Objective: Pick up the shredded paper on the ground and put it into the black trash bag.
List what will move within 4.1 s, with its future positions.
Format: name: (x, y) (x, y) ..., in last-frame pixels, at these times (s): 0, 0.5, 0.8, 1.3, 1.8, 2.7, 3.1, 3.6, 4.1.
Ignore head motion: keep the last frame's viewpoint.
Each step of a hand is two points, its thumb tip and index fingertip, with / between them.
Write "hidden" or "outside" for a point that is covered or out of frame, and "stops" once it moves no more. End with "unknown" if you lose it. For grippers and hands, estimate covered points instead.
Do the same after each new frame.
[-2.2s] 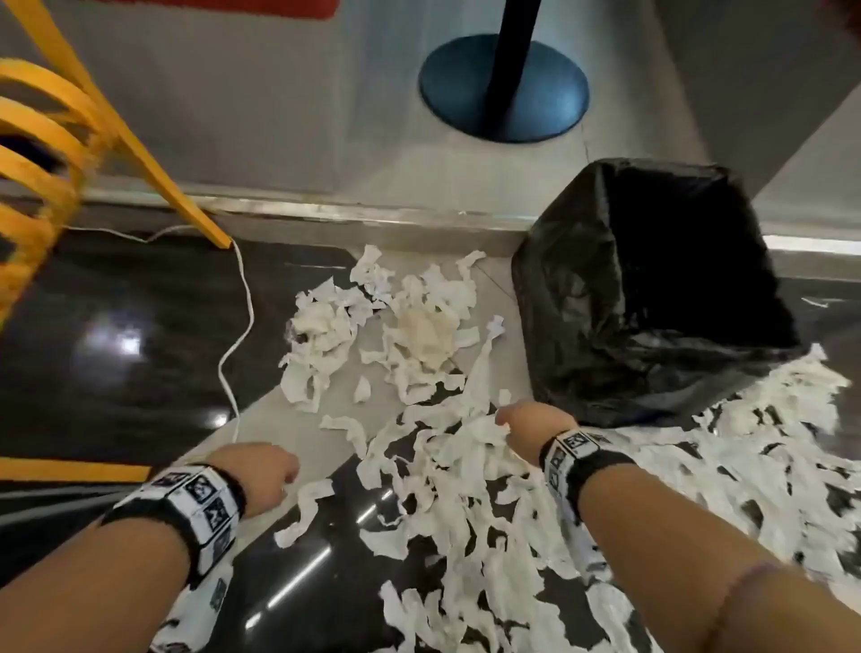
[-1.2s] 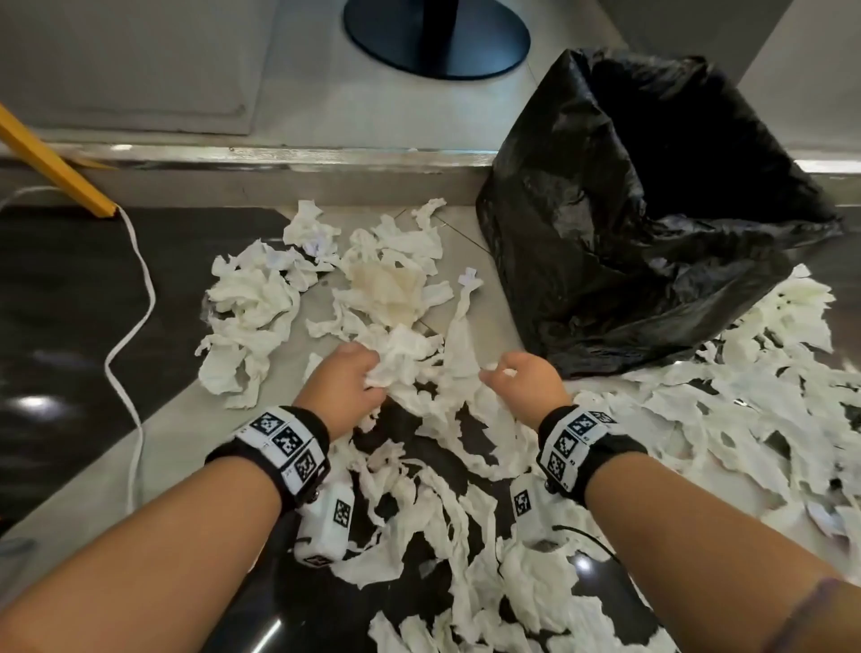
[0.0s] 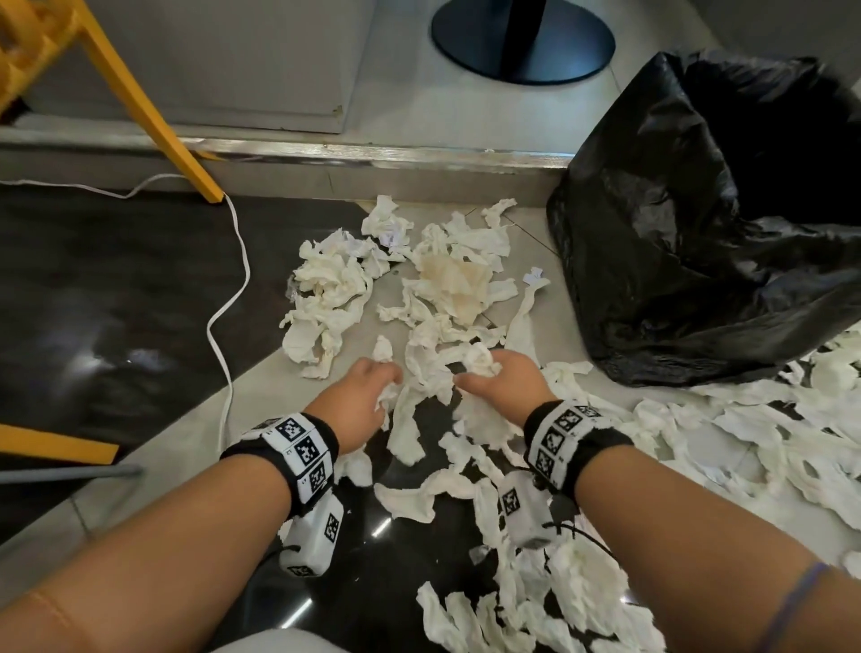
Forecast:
bunch of white shredded paper: (474, 377) (447, 478) (449, 442) outside (739, 212) (739, 212) hidden hidden hidden
bunch of white shredded paper: (393, 390) (405, 439) (382, 424) (377, 375) (455, 311) hidden hidden hidden hidden
bunch of white shredded paper: hidden hidden hidden hidden hidden (508, 548) (508, 548) (492, 498) (474, 542)
left hand: (381, 404)/(401, 376) (404, 445)/(394, 436) (375, 421)/(374, 421) (388, 386)/(371, 381) (434, 321)/(431, 291) (697, 224)/(695, 216) (393, 490)/(394, 485) (347, 475)/(354, 472) (268, 553)/(295, 518)
right hand: (454, 374)/(473, 375) (439, 493)/(444, 451) (467, 419)/(449, 415) outside outside outside outside (482, 574)/(467, 569) (466, 622)/(470, 615)

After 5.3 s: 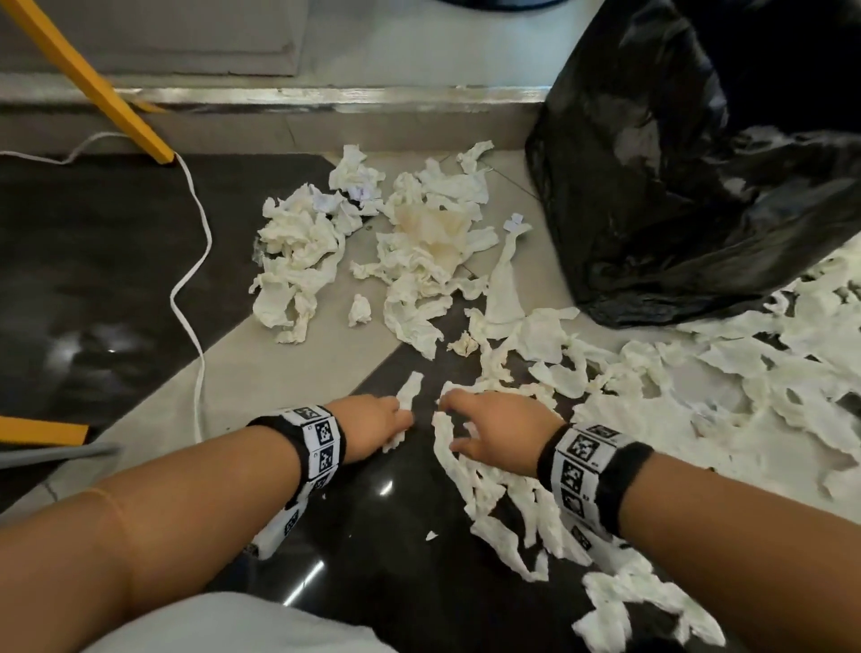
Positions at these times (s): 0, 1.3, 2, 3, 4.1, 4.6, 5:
bunch of white shredded paper: (464, 444) (532, 370) (473, 413) (484, 340) (453, 360) (389, 430) (445, 197)
small wad of white paper shreds: (406, 401) (504, 414) (416, 399) (431, 371) (346, 390) (319, 410) (323, 396)
left hand: (381, 434)/(407, 419) (444, 437)/(444, 435) (362, 398)/(373, 391) (406, 411)/(410, 377) (317, 402)/(323, 395) (296, 413)/(305, 403) (291, 398)/(300, 390)
right hand: (450, 441)/(443, 408) (546, 356)/(542, 351) (489, 424)/(491, 424) (476, 349)/(512, 370) (471, 366)/(471, 353) (405, 476)/(390, 440) (466, 202)/(458, 183)

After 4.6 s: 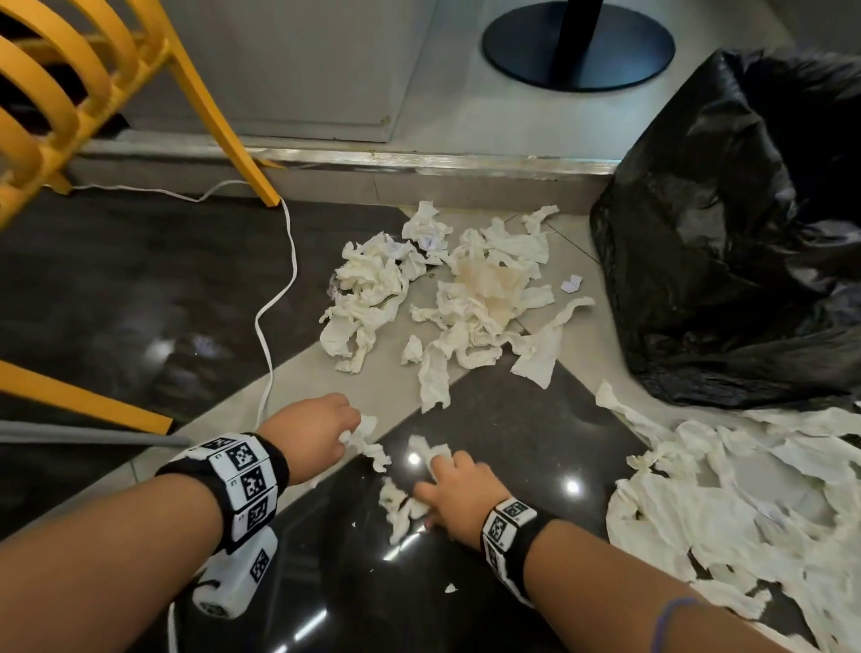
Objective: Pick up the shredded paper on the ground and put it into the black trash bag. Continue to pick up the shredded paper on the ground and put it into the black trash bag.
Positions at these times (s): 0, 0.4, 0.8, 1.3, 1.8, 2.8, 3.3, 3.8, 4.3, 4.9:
bunch of white shredded paper: (424, 471) (504, 261) outside (839, 215) (839, 215) (839, 215) hidden hidden hidden hidden
small wad of white paper shreds: (363, 440) (361, 428) (378, 372) (725, 72) hidden hidden hidden hidden hidden hidden
bunch of white shredded paper: (451, 347) (451, 347) (451, 347) (451, 347) (451, 347) (451, 347) (451, 347) (460, 323) (466, 323) (730, 22)
crumpled bunch of white shredded paper: (363, 299) (363, 299) (363, 299) (363, 299) (363, 299) (363, 299) (363, 299) (398, 325) (392, 382) (405, 377)
left hand: (342, 438)/(351, 430) (340, 424)/(349, 418) (367, 389)/(364, 384) (678, 152)/(706, 106) (755, 215)/(816, 154) (379, 318)/(379, 318) (381, 356)/(396, 337) (408, 336)/(394, 334) (384, 381)/(389, 369) (403, 371)/(401, 361)
right hand: (433, 520)/(423, 481) (519, 270)/(514, 252) outside outside (812, 395)/(795, 396) (552, 308)/(592, 332) (481, 394)/(452, 366) (448, 322)/(483, 328) (456, 328)/(473, 320) (709, 11)/(722, 26)

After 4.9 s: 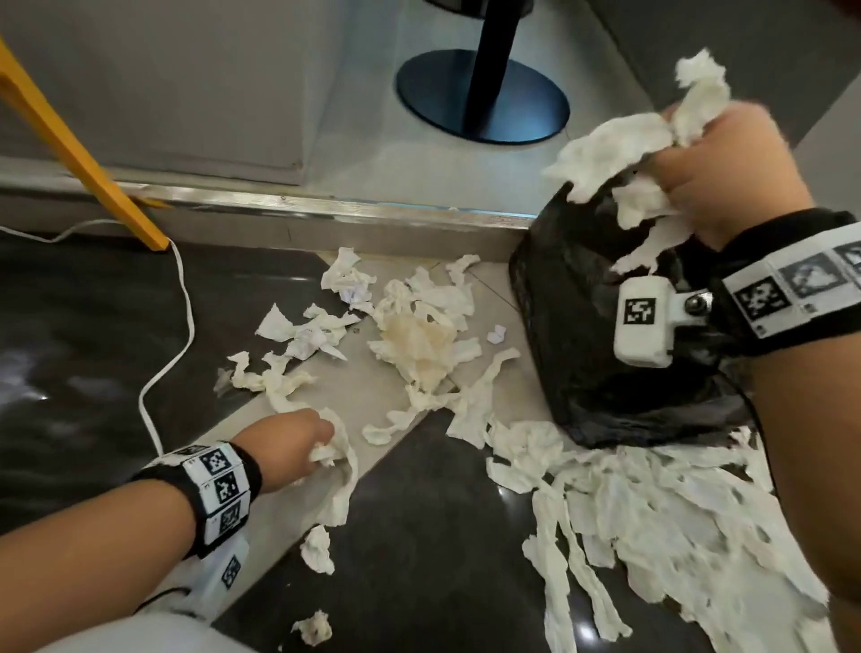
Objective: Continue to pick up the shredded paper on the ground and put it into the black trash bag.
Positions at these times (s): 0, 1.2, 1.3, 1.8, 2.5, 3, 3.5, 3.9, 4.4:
bunch of white shredded paper: (646, 155) (762, 294) (762, 294) hidden hidden hidden hidden hidden hidden
crumpled bunch of white shredded paper: (332, 454) (789, 239) (724, 280) hidden hidden hidden hidden hidden hidden
bunch of white shredded paper: hidden hidden hidden (333, 440) (346, 475) (364, 497) (317, 382) (323, 400) (316, 502)
left hand: (331, 458)/(328, 442) (746, 245)/(809, 233) (721, 246)/(782, 228) (293, 607)/(357, 550) (334, 581)/(344, 565) (308, 514)/(305, 514) (287, 403)/(298, 367) (290, 384)/(282, 392) (305, 480)/(317, 467)
right hand: (625, 137)/(635, 150) outside outside (465, 428)/(448, 384) (442, 402)/(434, 381) (416, 406)/(412, 406) (350, 476)/(352, 477) (323, 622)/(328, 613) (422, 375)/(398, 329)

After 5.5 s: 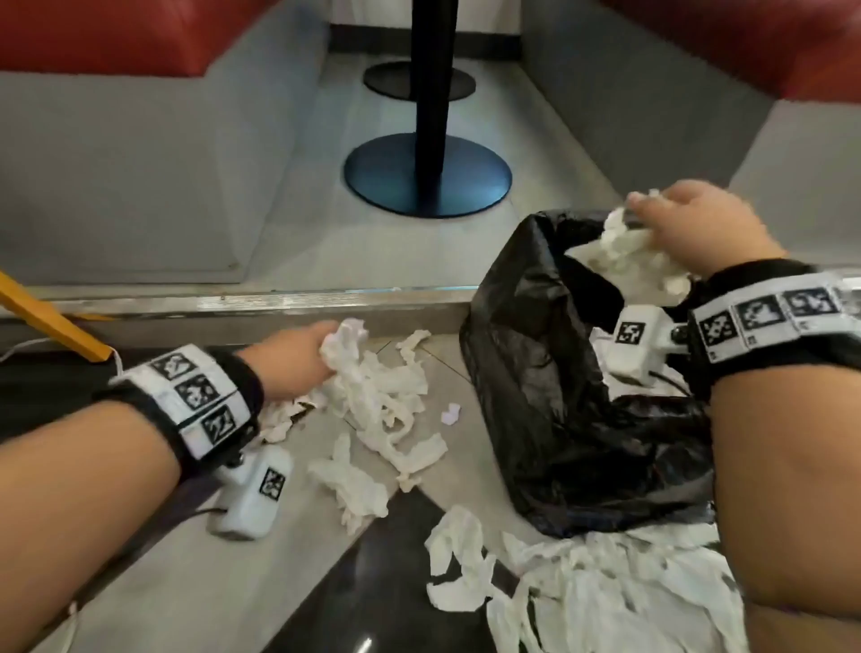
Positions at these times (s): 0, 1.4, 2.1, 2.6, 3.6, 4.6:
bunch of white shredded paper: (397, 390) (397, 390) (376, 397) (381, 391) (368, 391) (357, 409)
small wad of white paper shreds: (251, 426) (251, 426) (265, 431) (296, 372) (291, 439) (305, 414)
left hand: (349, 355)/(359, 348) (313, 446)/(306, 452) (273, 427)/(252, 441) (273, 403)/(312, 372) (280, 439)/(276, 431) (285, 427)/(291, 421)
right hand: (627, 192)/(641, 220) (381, 459)/(389, 428) (385, 384)/(396, 389) (379, 463)/(366, 451) (366, 418)/(355, 385) (371, 426)/(347, 388)

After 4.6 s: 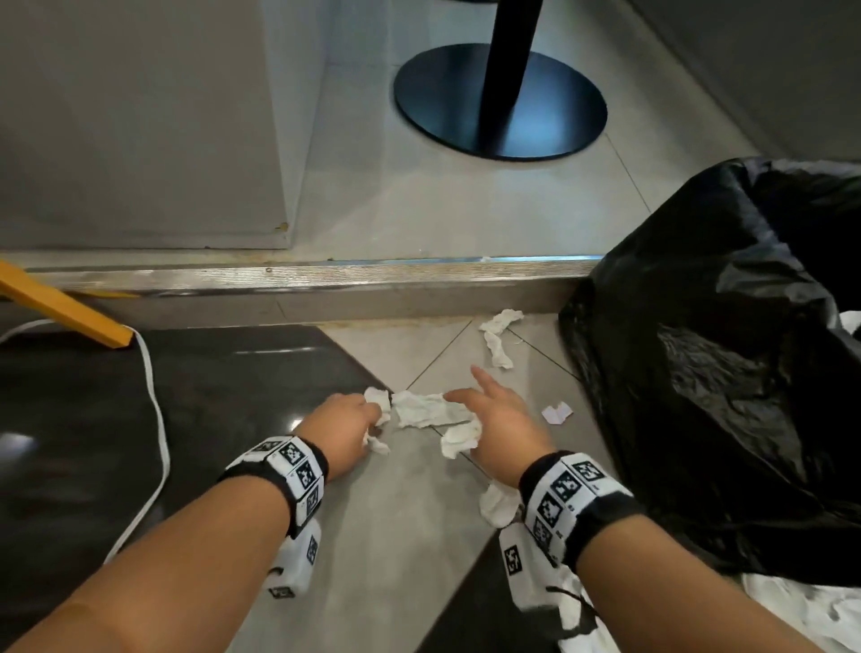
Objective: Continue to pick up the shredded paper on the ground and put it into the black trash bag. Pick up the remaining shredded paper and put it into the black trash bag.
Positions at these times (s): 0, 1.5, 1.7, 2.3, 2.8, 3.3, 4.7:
bunch of white shredded paper: (451, 420) (522, 443) (549, 564) (776, 355) outside (858, 373) (858, 373)
small wad of white paper shreds: (377, 417) (252, 502) (262, 516) (317, 528) (331, 524) outside hidden
left hand: (360, 439)/(365, 429) (239, 515)/(242, 510) (245, 529)/(250, 523) (302, 533)/(299, 533) (303, 533)/(306, 535) outside outside
right hand: (476, 447)/(440, 395) (531, 474)/(518, 446) (583, 635)/(529, 541) (844, 300)/(830, 335) outside unknown

